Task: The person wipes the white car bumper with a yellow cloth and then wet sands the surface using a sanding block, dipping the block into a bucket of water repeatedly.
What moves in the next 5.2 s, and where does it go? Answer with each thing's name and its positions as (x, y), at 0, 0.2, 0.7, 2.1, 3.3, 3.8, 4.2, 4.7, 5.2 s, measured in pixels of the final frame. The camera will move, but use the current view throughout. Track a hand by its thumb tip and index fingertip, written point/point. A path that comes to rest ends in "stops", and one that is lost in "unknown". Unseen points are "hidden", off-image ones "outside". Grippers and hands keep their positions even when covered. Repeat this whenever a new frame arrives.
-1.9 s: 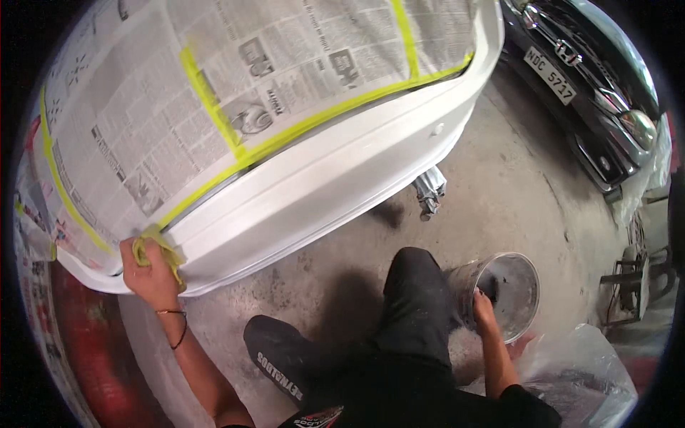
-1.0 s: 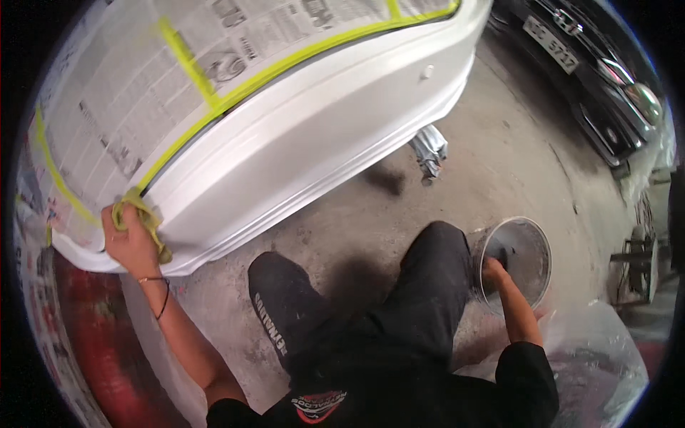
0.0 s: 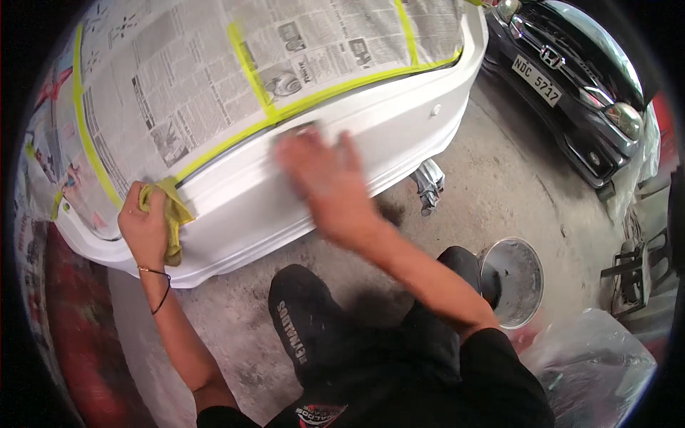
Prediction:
yellow cloth: (168, 214) (164, 219) (166, 217) (162, 219) (271, 160) (268, 161) (264, 161) (255, 167) (273, 159)
dark sanding block: (300, 133) (320, 122) (390, 94) (250, 172) (408, 142) (425, 144) (425, 143) (439, 149) (429, 153)
left hand: (157, 189)/(153, 197) (153, 195)/(148, 203) (152, 194)/(148, 201) (149, 193)/(148, 200) (284, 171)/(288, 133) (281, 169)/(283, 132) (276, 169)/(278, 132) (265, 172)/(266, 134) (288, 170)/(286, 132)
right hand: (314, 180)/(294, 143) (332, 171)/(304, 135) (405, 128)/(384, 91) (275, 205)/(254, 173) (394, 142)/(412, 136) (419, 139)/(429, 142) (420, 140)/(430, 141) (444, 148)/(438, 145) (436, 144)/(434, 144)

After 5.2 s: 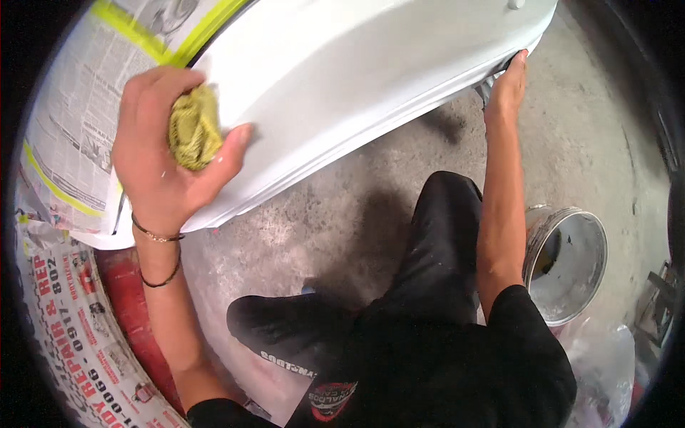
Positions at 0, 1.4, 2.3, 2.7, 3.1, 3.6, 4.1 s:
yellow cloth: (195, 127) (203, 106) (184, 123) (189, 118) (196, 111) (205, 95) (150, 207)
dark sanding block: (507, 64) (374, 112) (393, 91) (378, 111) (485, 73) (466, 83) (437, 107)
left hand: (236, 125)/(202, 76) (221, 128)/(196, 79) (222, 109)/(200, 78) (221, 103)/(207, 70) (235, 99)/(213, 69) (228, 107)/(203, 73) (172, 197)/(154, 180)
right hand: (520, 55)/(515, 53) (321, 131)/(387, 99) (358, 99)/(416, 76) (351, 111)/(410, 89) (464, 71)/(490, 68) (446, 77)/(472, 72) (413, 111)/(445, 102)

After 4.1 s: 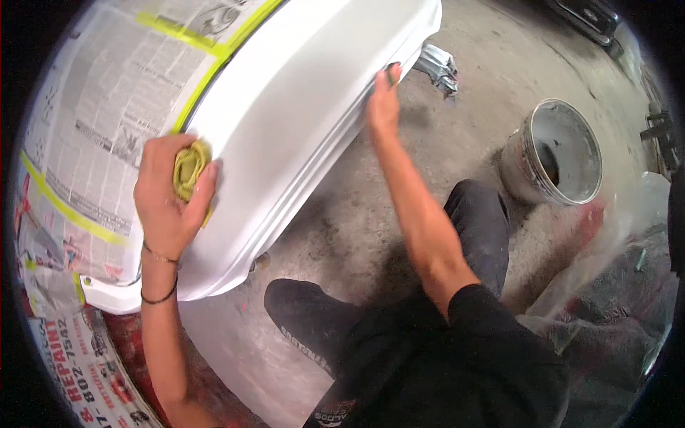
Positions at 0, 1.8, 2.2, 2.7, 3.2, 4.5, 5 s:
yellow cloth: (190, 170) (182, 177) (188, 174) (188, 171) (198, 162) (181, 164) (359, 308)
dark sanding block: (392, 75) (426, 66) (427, 74) (408, 133) (371, 119) (263, 131) (209, 177)
left hand: (213, 160)/(199, 136) (198, 169)/(183, 144) (203, 169)/(190, 143) (199, 167)/(178, 146) (208, 162)/(185, 145) (194, 150)/(176, 141) (363, 288)/(355, 286)
right hand: (377, 80)/(396, 73) (412, 53)/(421, 62) (414, 60)/(429, 69) (412, 127)/(416, 127) (362, 115)/(371, 110) (256, 155)/(280, 97) (229, 199)/(207, 162)

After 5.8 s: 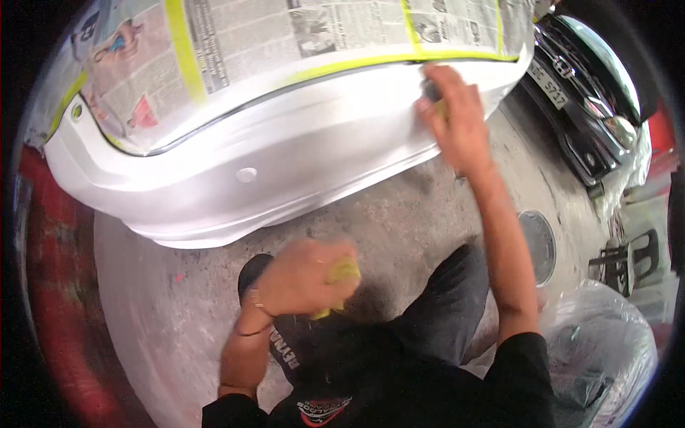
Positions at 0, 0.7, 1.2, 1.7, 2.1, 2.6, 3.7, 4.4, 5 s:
yellow cloth: (341, 275) (367, 93) (357, 95) (352, 93) (354, 92) (362, 91) (331, 292) (204, 293) (189, 172)
dark sanding block: (433, 94) (490, 88) (496, 112) (490, 114) (476, 120) (460, 114) (304, 133) (355, 114) (354, 199)
left hand: (356, 280)/(346, 264) (386, 95)/(378, 82) (368, 94)/(365, 80) (362, 95)/(360, 80) (370, 94)/(367, 81) (377, 93)/(372, 78) (308, 278)/(327, 271) (177, 293)/(183, 271) (232, 175)/(222, 141)
right hand: (416, 103)/(424, 71) (475, 94)/(488, 80) (481, 110)/(492, 104) (477, 114)/(486, 109) (474, 121)/(478, 118) (448, 119)/(455, 113) (315, 153)/(287, 119) (357, 137)/(341, 103) (366, 220)/(353, 194)

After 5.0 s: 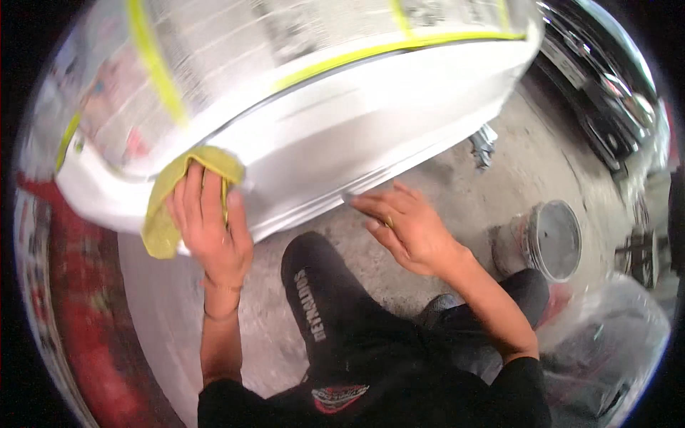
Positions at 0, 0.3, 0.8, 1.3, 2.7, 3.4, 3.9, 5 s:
yellow cloth: (190, 193) (358, 105) (480, 41) (424, 137) (473, 136) (320, 223) (297, 241) (375, 154)
dark sanding block: (359, 203) hidden hidden hidden hidden (381, 273) (369, 278) (527, 184)
left hand: (232, 190)/(218, 160) (420, 120)/(422, 79) (533, 88)/(533, 67) (430, 165)/(453, 147) (488, 139)/(488, 132) (335, 220)/(347, 209) (321, 236)/(327, 226) (393, 161)/(420, 141)
right hand: (371, 224)/(357, 199) (395, 255)/(392, 244) (388, 262)/(390, 261) (405, 264)/(402, 260) (401, 278)/(400, 274) (392, 274)/(390, 271) (375, 286)/(374, 278) (533, 179)/(536, 189)

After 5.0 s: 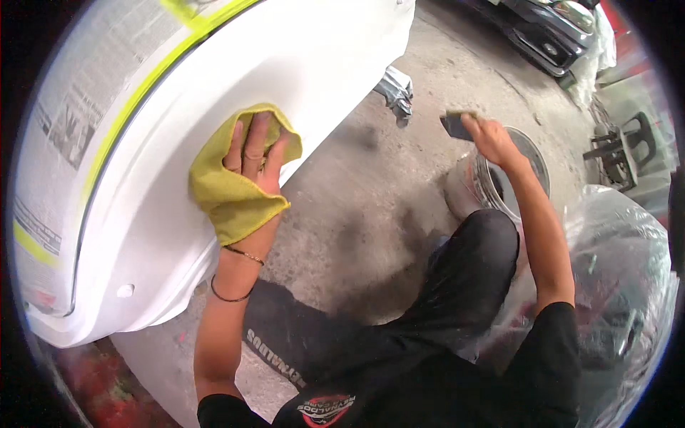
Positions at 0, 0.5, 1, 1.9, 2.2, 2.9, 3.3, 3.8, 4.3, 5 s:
yellow cloth: (238, 177) (342, 29) outside (380, 50) (370, 15) (365, 25) (362, 27) (392, 9) (394, 4) (375, 7)
dark sanding block: (458, 125) (474, 132) (494, 127) (527, 120) (521, 103) (525, 105) (530, 113) (493, 94) (512, 64) hidden
paint-stained bucket: (498, 179) (500, 183) (517, 168) (529, 127) (526, 114) (522, 117) (523, 120) (529, 118) (527, 99) (527, 99)
left hand: (264, 172)/(284, 136) (365, 42)/(378, 20) (402, 6)/outside (397, 49)/(396, 38) (382, 30)/(390, 16) (356, 26)/outside (365, 25)/(345, 9) (391, 0)/outside (386, 2)/outside outside
right hand: (464, 118)/(472, 127) (477, 124)/(481, 129) (554, 130)/(545, 135) (532, 124)/(530, 132) (527, 102)/(525, 114) (527, 105)/(528, 117) (527, 108)/(527, 121) (496, 89)/(505, 92) (515, 61)/(515, 69) (489, 136)/(486, 134)

